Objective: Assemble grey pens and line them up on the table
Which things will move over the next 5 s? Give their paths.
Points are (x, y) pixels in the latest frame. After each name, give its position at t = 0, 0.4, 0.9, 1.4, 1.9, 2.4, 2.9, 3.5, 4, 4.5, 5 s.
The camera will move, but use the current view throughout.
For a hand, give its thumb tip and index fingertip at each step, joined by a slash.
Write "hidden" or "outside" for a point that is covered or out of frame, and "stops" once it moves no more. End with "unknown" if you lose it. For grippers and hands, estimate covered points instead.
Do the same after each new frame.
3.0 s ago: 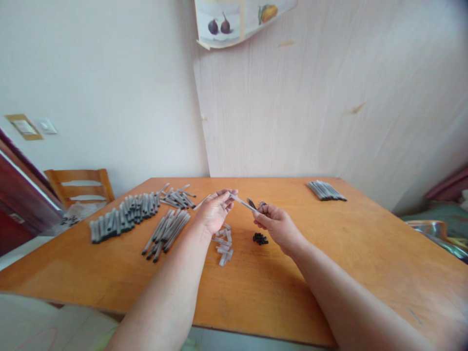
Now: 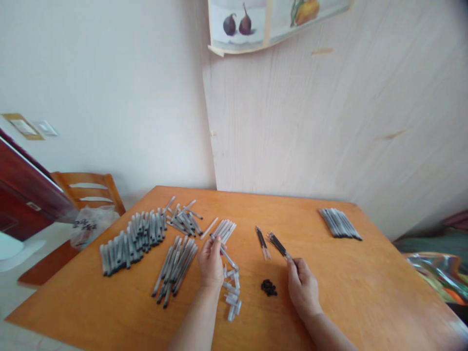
grey pen: (224, 253) (217, 267) (217, 278) (217, 277) (209, 276) (207, 275) (210, 275) (211, 272) (213, 272) (213, 271) (217, 257)
pile of clear pen caps: (232, 292) (232, 292) (232, 292) (232, 292) (232, 283) (232, 278) (235, 259) (237, 253) stops
left hand: (219, 239)/(221, 246) (213, 254)/(214, 258) (206, 257)/(207, 260) (209, 257)/(209, 261) (205, 257)/(206, 261) (204, 257)/(205, 260) (205, 256)/(206, 261) (206, 256)/(206, 261) (206, 255)/(207, 260) (207, 255)/(207, 260) (209, 245)/(208, 252)
right hand: (291, 261)/(290, 269) (289, 262)/(287, 268) (288, 263)/(287, 269) (278, 269)/(277, 271) (237, 327)/(230, 314) (231, 307)/(228, 300) (233, 279)/(232, 277) (246, 255)/(244, 252) (252, 254)/(251, 255) (249, 255)/(250, 256) (255, 253)/(255, 259)

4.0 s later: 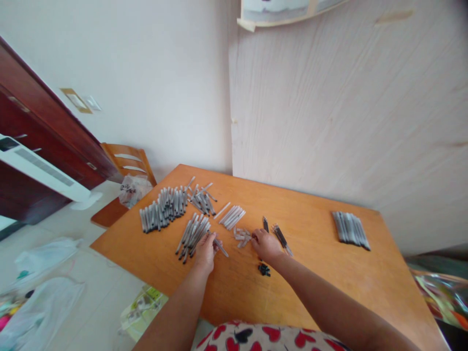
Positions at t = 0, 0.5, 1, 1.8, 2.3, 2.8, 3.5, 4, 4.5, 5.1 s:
grey pen: (220, 247) (220, 246) (224, 237) (234, 223) (239, 227) (240, 224) (244, 225) (247, 225) (252, 221) (261, 228)
clear pen cap: hidden (250, 237) (252, 236) (249, 236) (250, 234) (252, 232) (255, 232) (255, 231) (259, 238) (262, 246)
left hand: (216, 234)/(216, 237) (217, 233)/(216, 237) (219, 227)/(217, 232) (228, 211)/(227, 218) (234, 215)/(233, 221) (239, 215)/(237, 221) (242, 215)/(240, 221) (247, 219)/(245, 221) (259, 229)/(257, 225) (266, 231)/(265, 230)
right hand: (255, 239)/(254, 239) (252, 239)/(253, 240) (257, 241)/(256, 245) (252, 239)/(253, 244) (252, 238)/(253, 242) (256, 235)/(256, 241) (260, 234)/(260, 239) (258, 233)/(258, 238) (271, 227)/(269, 229) (274, 234)/(273, 238)

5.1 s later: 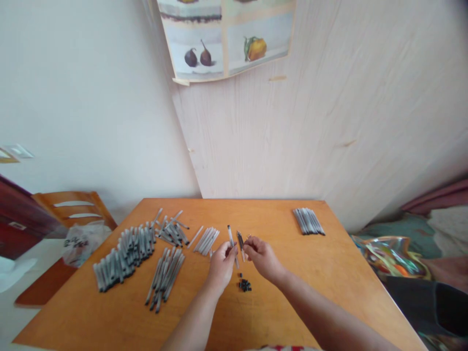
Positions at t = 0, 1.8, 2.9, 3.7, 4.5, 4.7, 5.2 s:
grey pen: (233, 246) (311, 224) (310, 221) (310, 223) hidden hidden hidden
left hand: (237, 247)/(238, 245) (206, 269)/(200, 262) unknown
right hand: (245, 247)/(245, 252) (310, 234)/(309, 237) (309, 228)/(310, 231) (312, 238)/(311, 237) (296, 246)/(296, 245) (288, 248)/(288, 247) (279, 255)/(279, 252)

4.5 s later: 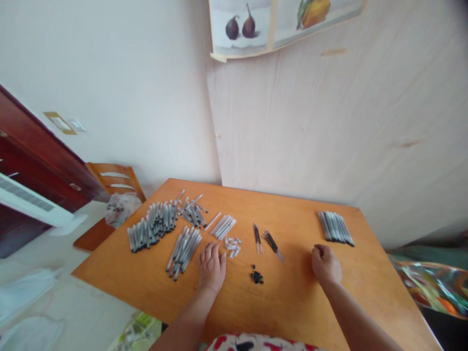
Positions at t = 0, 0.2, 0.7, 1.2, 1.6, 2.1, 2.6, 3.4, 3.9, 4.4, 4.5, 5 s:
grey pen barrel: hidden hidden hidden hidden hidden hidden hidden (222, 234) (221, 235) (225, 235) (226, 235) (230, 240)
left hand: (223, 255)/(219, 246) (222, 255)/(219, 246) (219, 256)/(215, 246) (217, 247)/(217, 243) (224, 238)/(222, 235) (225, 236)/(223, 235) (225, 237)/(224, 235) (222, 237)/(227, 231) (222, 239)/(224, 232) (227, 241)/(229, 240) (228, 242)/(230, 241) (231, 247)/(237, 239)
right hand: (316, 249)/(316, 248) (307, 250)/(306, 248) (296, 254)/(295, 252) (294, 254)/(292, 251) (294, 253)/(292, 251) (294, 253)/(292, 252) (294, 253)/(292, 252) (291, 254)/(289, 253) (283, 257)/(284, 259) (284, 255)/(285, 259) (284, 255)/(285, 259) (279, 251)/(280, 255)

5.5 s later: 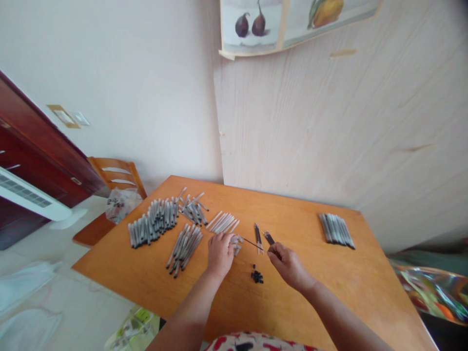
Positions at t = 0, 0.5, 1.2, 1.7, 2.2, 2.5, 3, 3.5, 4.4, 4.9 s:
grey pen barrel: (233, 237) (233, 241) (241, 247) (231, 246) (219, 243) (217, 240) (221, 239) (222, 242) (238, 226) (243, 226)
black pen tip: hidden hidden hidden hidden hidden hidden hidden (262, 276) (263, 220) (265, 216)
left hand: (230, 245)/(235, 237) (232, 248)/(240, 241) (242, 254)/(250, 251) (234, 251)/(239, 245) (222, 250)/(226, 245) (222, 242)/(222, 236) (225, 235)/(225, 229) (227, 238)/(226, 232) (244, 233)/(245, 226) unknown
right hand: (270, 254)/(271, 259) (271, 247)/(272, 250) (254, 241)/(253, 243) unknown

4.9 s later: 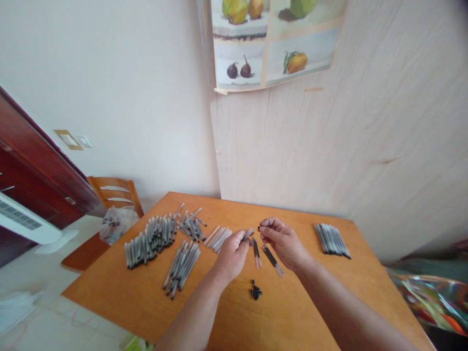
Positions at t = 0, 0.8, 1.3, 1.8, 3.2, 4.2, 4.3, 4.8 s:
black pen tip: (260, 228) (257, 232) (257, 233) (255, 234) (238, 221) (233, 223) stops
right hand: (262, 229)/(262, 226) (260, 233)/(260, 232) (260, 236)/(259, 234) (259, 235)/(258, 236) (243, 253)/(242, 257) (250, 249)/(250, 260) stops

